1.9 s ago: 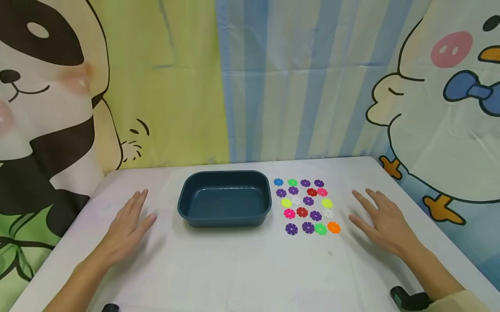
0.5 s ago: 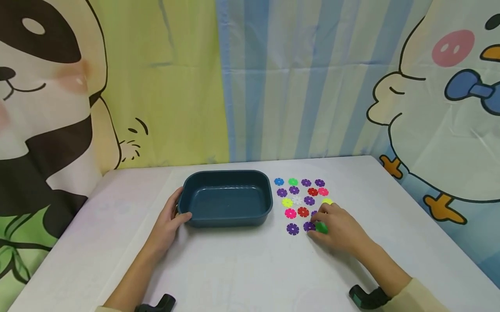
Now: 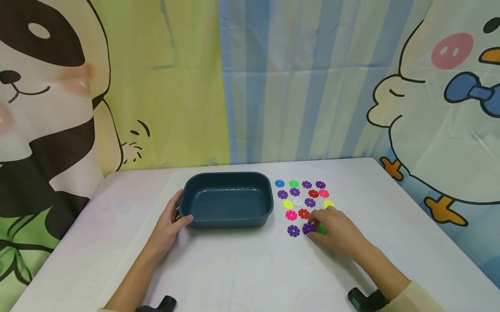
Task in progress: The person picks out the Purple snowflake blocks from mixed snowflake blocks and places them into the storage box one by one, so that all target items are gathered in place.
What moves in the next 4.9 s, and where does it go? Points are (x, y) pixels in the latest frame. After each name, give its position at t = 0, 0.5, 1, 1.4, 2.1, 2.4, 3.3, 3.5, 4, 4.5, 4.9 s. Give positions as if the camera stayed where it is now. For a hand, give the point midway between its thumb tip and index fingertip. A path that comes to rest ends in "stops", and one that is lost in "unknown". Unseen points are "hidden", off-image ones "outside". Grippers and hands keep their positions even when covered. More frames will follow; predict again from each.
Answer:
purple snowflake block: (309, 229) (306, 229) (307, 222) (303, 212) (288, 191) (276, 190) (252, 182) (246, 182) (230, 183) (215, 188) (210, 187)
right hand: (307, 232) (305, 232) (305, 224) (302, 213) (284, 193) (275, 189) (252, 181) (245, 180) (229, 181) (214, 187) (209, 188)

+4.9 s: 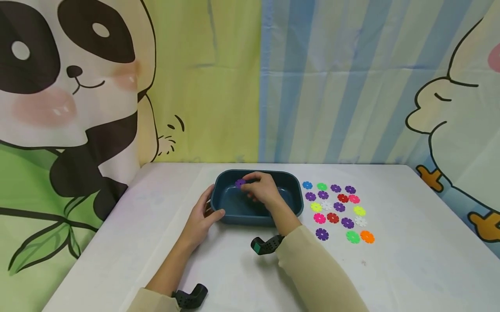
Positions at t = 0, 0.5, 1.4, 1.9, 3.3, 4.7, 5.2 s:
purple snowflake block: (241, 184) (234, 189) stops
right hand: (239, 184) (233, 189) (235, 185) (243, 179) (292, 189) (318, 217) (318, 229)

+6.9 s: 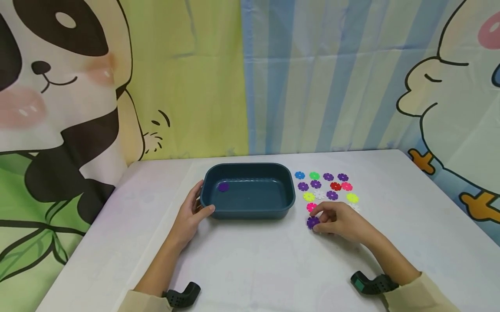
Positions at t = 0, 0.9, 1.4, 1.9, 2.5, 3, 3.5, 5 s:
purple snowflake block: (313, 223) (316, 197) (313, 186) (297, 175) (274, 170) (260, 170) (249, 171) (235, 187)
right hand: (311, 224) (317, 198) (311, 187) (296, 175) (274, 169) (258, 169) (247, 170) (235, 187)

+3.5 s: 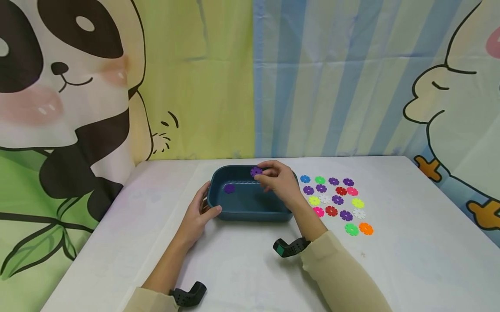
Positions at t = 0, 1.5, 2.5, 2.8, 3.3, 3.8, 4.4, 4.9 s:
purple snowflake block: (256, 172) (241, 188) stops
right hand: (254, 171) (241, 188) (242, 188) (244, 184) (251, 184) (267, 189) (294, 197) (314, 198)

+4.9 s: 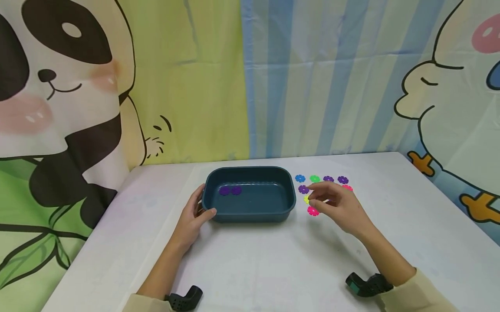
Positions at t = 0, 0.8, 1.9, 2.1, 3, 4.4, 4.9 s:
purple snowflake block: (341, 213) (341, 213) (340, 212) (341, 212) (339, 205) (337, 187) (332, 185)
right hand: (308, 197) (340, 197) (340, 216) (340, 215) (339, 207) (338, 185) (334, 184)

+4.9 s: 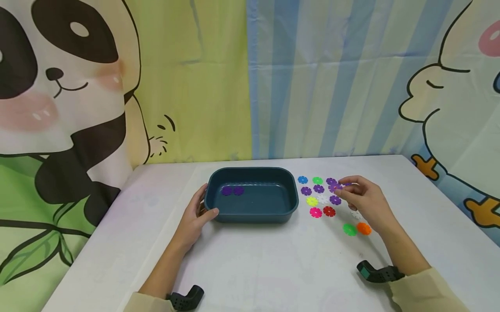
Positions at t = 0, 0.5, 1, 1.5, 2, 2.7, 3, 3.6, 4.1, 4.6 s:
purple snowflake block: (335, 187) (328, 184) (316, 182) (304, 179) (291, 177) (280, 174) (274, 174) (262, 172) (253, 175) (251, 179)
right hand: (337, 186) (328, 183) (318, 181) (305, 178) (292, 176) (280, 172) (275, 173) (262, 171) (253, 174) (250, 179)

